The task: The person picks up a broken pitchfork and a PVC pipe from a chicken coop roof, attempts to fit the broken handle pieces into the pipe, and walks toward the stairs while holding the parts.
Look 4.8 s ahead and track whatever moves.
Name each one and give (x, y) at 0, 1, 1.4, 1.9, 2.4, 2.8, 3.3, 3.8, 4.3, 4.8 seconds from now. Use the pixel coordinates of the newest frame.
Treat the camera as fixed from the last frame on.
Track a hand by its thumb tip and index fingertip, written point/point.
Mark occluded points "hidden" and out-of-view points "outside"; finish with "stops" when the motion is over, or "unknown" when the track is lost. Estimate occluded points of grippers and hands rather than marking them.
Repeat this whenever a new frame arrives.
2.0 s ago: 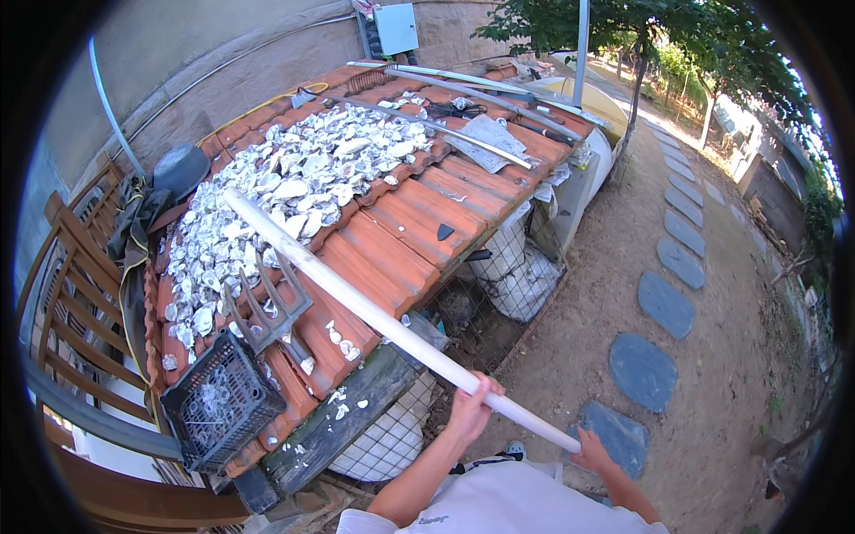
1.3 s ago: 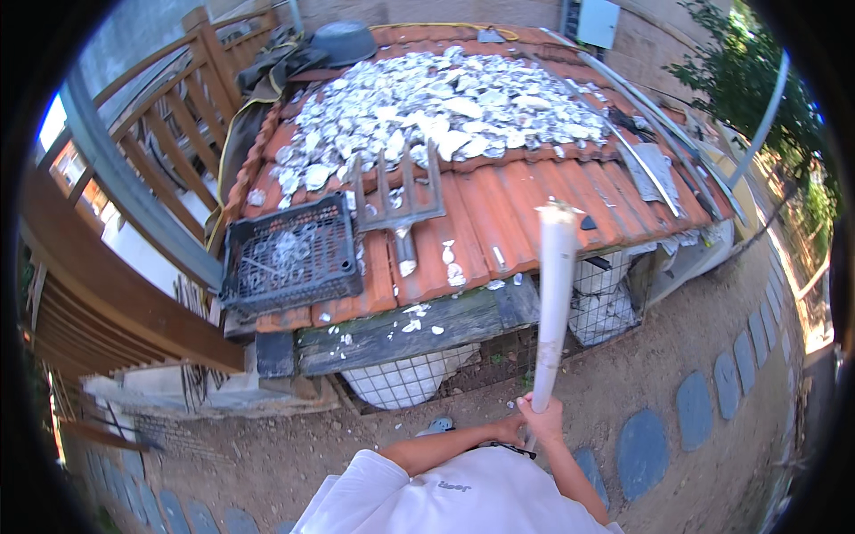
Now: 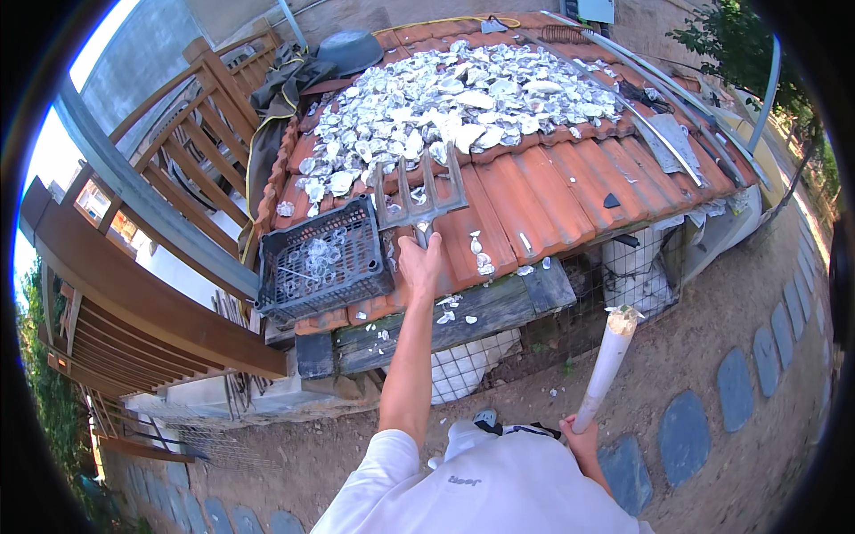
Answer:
four-tined metal pitchfork head with broken wooden stub: (419, 203) (511, 284) (548, 312) (598, 346) (619, 377) (623, 368) (603, 363) (584, 366) (457, 424) (358, 469)
long white pole with splintered end: (601, 376) (576, 372) (590, 431) (671, 417) (669, 440) (661, 438) (646, 430) (638, 438) (527, 388) (463, 415)
left hand: (434, 235)/(417, 244) (478, 347)/(472, 319) (505, 371)/(503, 344) (555, 395)/(555, 372) (570, 411)/(571, 398) (551, 362)/(582, 366) (580, 414)/(587, 372) (585, 388)/(580, 356) (370, 377)/(406, 352) (308, 431)/(339, 400)
right hand: (560, 423)/(565, 423) (546, 406)/(551, 404) (548, 418)/(553, 410) (625, 407)/(634, 391) (630, 421)/(635, 413) (631, 416)/(634, 407) (624, 413)/(623, 404) (580, 436)/(576, 428) (557, 440)/(563, 435) (525, 457)/(526, 448)

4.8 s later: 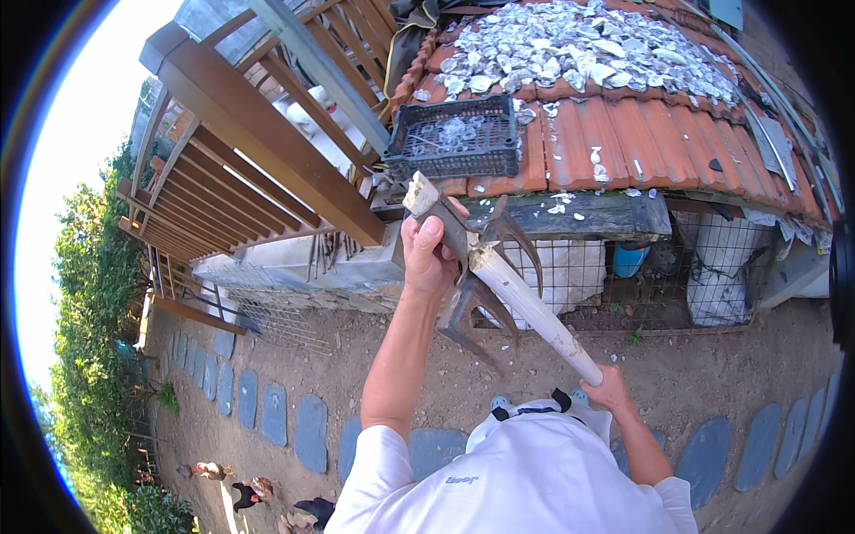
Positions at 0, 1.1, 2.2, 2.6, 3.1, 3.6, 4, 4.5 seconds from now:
four-tined metal pitchfork head with broken wooden stub: (465, 260) (287, 371) (208, 444) (186, 437) (196, 450) (209, 460) (202, 458) (202, 460)
long white pole with splintered end: (541, 318) (438, 357) (333, 425) (293, 435) (287, 447) (282, 457) (271, 464) (267, 464)
left hand: (428, 217)/(460, 212) (258, 361)/(298, 332) (196, 449)/(209, 431) (183, 431)/(187, 426) (196, 439)/(193, 440) (207, 454)/(209, 452) (200, 459)/(206, 455) (199, 457)/(204, 456)
right hand: (583, 381)/(586, 373) (487, 400)/(485, 395) (363, 424)/(364, 420) (308, 443)/(308, 440) (293, 462)/(290, 461) (287, 466)/(286, 460) (276, 465)/(275, 459) (272, 467)/(271, 462)

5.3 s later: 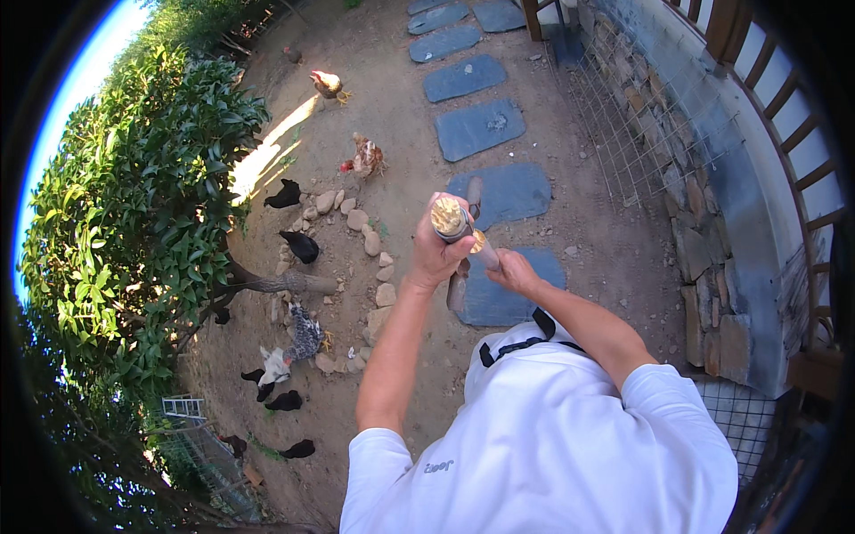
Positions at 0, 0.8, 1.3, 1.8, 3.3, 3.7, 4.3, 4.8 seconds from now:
four-tined metal pitchfork head with broken wooden stub: (457, 231) (447, 243) (498, 250) (477, 234) (474, 287) (501, 305) (498, 303) (490, 294)
long white pole with splintered end: (485, 252) (478, 270) (506, 265) (497, 261) (531, 274) (536, 279) (533, 277) (526, 270)
left hand: (480, 246)/(466, 221) (474, 278)/(464, 227) (520, 262)/(502, 230) (493, 248)/(478, 217) (499, 289)/(488, 273) (520, 310)/(514, 294) (511, 313)/(507, 299) (510, 303)/(508, 291)
right hand: (486, 275)/(492, 264) (493, 289)/(499, 274) (502, 282)/(506, 270) (503, 281)/(504, 269) (513, 295)/(516, 277) (516, 298)/(518, 279) (511, 295)/(512, 282) (507, 290)/(499, 275)

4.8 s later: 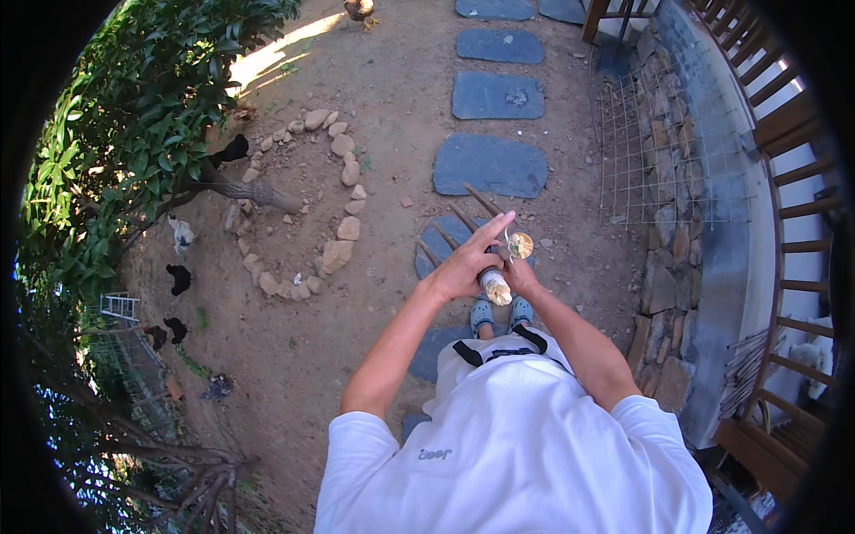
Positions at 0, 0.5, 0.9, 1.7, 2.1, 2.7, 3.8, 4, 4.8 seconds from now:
four-tined metal pitchfork head with broken wooden stub: (484, 264) (476, 243) (484, 244) (487, 256) (489, 248) (472, 266) (386, 251) (376, 242) (429, 259)
long white pole with splintered end: (514, 250) (515, 233) (533, 233) (551, 241) (538, 243) (477, 243) (505, 289) (509, 292) (531, 292)
left hand: (500, 279)/(503, 267) (514, 273)/(521, 262) (531, 268)/(530, 255) (543, 277)/(541, 265) (534, 279)/(530, 266) (490, 285)/(486, 273) (294, 258)/(328, 240) (288, 255)/(321, 238) (367, 247)/(396, 232)
right hand: (491, 263)/(487, 246) (513, 250)/(510, 243) (527, 272)/(545, 256) (547, 288)/(563, 278) (541, 286)/(552, 268) (477, 262)/(476, 245) (522, 314)/(547, 291) (523, 315)/(553, 298) (534, 313)/(560, 303)

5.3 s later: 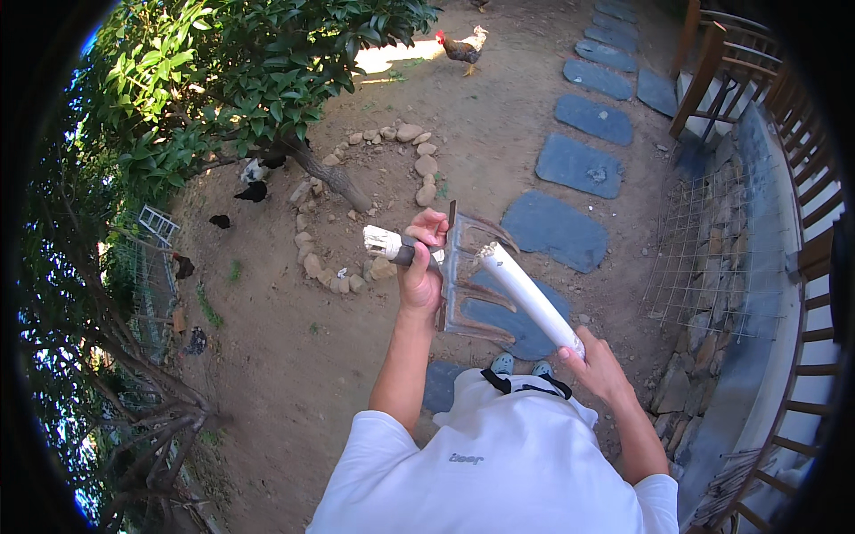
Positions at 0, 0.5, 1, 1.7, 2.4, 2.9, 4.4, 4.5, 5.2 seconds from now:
four-tined metal pitchfork head with broken wooden stub: (454, 271) (466, 290) (485, 307) (507, 328) (491, 333) (471, 317) (471, 288) stops
long white pole with splintered end: (541, 310) (557, 324) (535, 314) (537, 332) (531, 333) (513, 308) (516, 275) (513, 276) (509, 278)
left hand: (423, 249)/(434, 243) (502, 300)/(481, 286) (527, 320)/(506, 303) (539, 343)/(523, 329) (524, 338)/(507, 328) (503, 314)/(488, 310) (494, 278)/(482, 276) stops
right hand: (559, 349)/(573, 350) (558, 353)/(563, 345) (528, 341)/(535, 319) (521, 338)/(527, 315) (515, 335)/(522, 317) (500, 319)/(508, 302) (498, 294)/(506, 277) stops

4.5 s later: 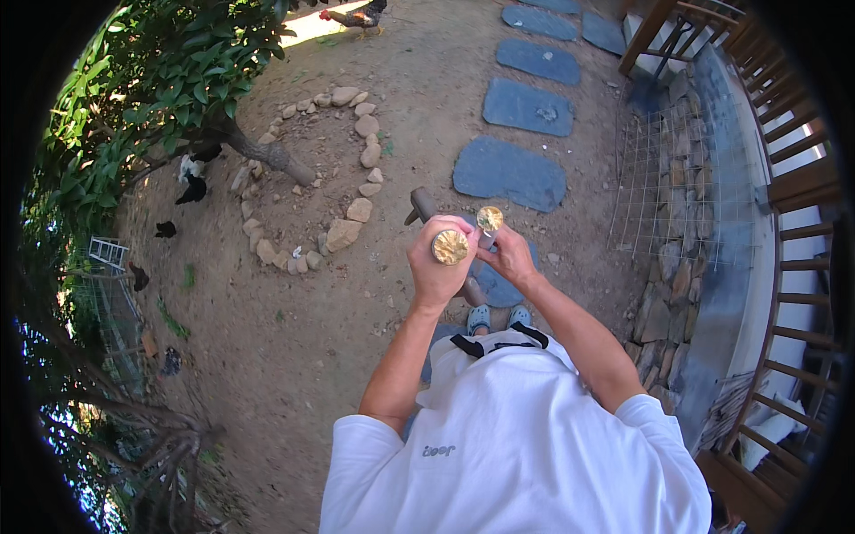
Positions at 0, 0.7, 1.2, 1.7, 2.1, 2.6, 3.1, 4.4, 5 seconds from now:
four-tined metal pitchfork head with broken wooden stub: (448, 247) (446, 249) (441, 248) (476, 263) (482, 229) (487, 222) (486, 229) (550, 273) (586, 277)
long white pole with splintered end: (488, 227) (482, 230) (474, 235) (509, 200) (509, 204) (513, 202) (514, 212) (582, 268) (616, 287)
small strip of plastic wrap: hidden hidden hidden hidden hidden hidden hidden (622, 270) (622, 296)
left hand: (474, 234)/(462, 234) (472, 233)/(460, 233) (465, 233)/(455, 231) (505, 252)/(492, 251) (507, 224)/(495, 216) (519, 219)/(504, 202) (521, 227)/(505, 209) (578, 287)/(567, 270) (603, 297)/(598, 282)
right hand: (475, 249)/(479, 229) (473, 244)/(473, 224) (468, 248)/(472, 231) (490, 221)/(499, 207) (486, 240)/(483, 215) (504, 222)/(528, 185) (533, 215)/(533, 203) (634, 269)/(623, 262) (610, 303)/(619, 279)

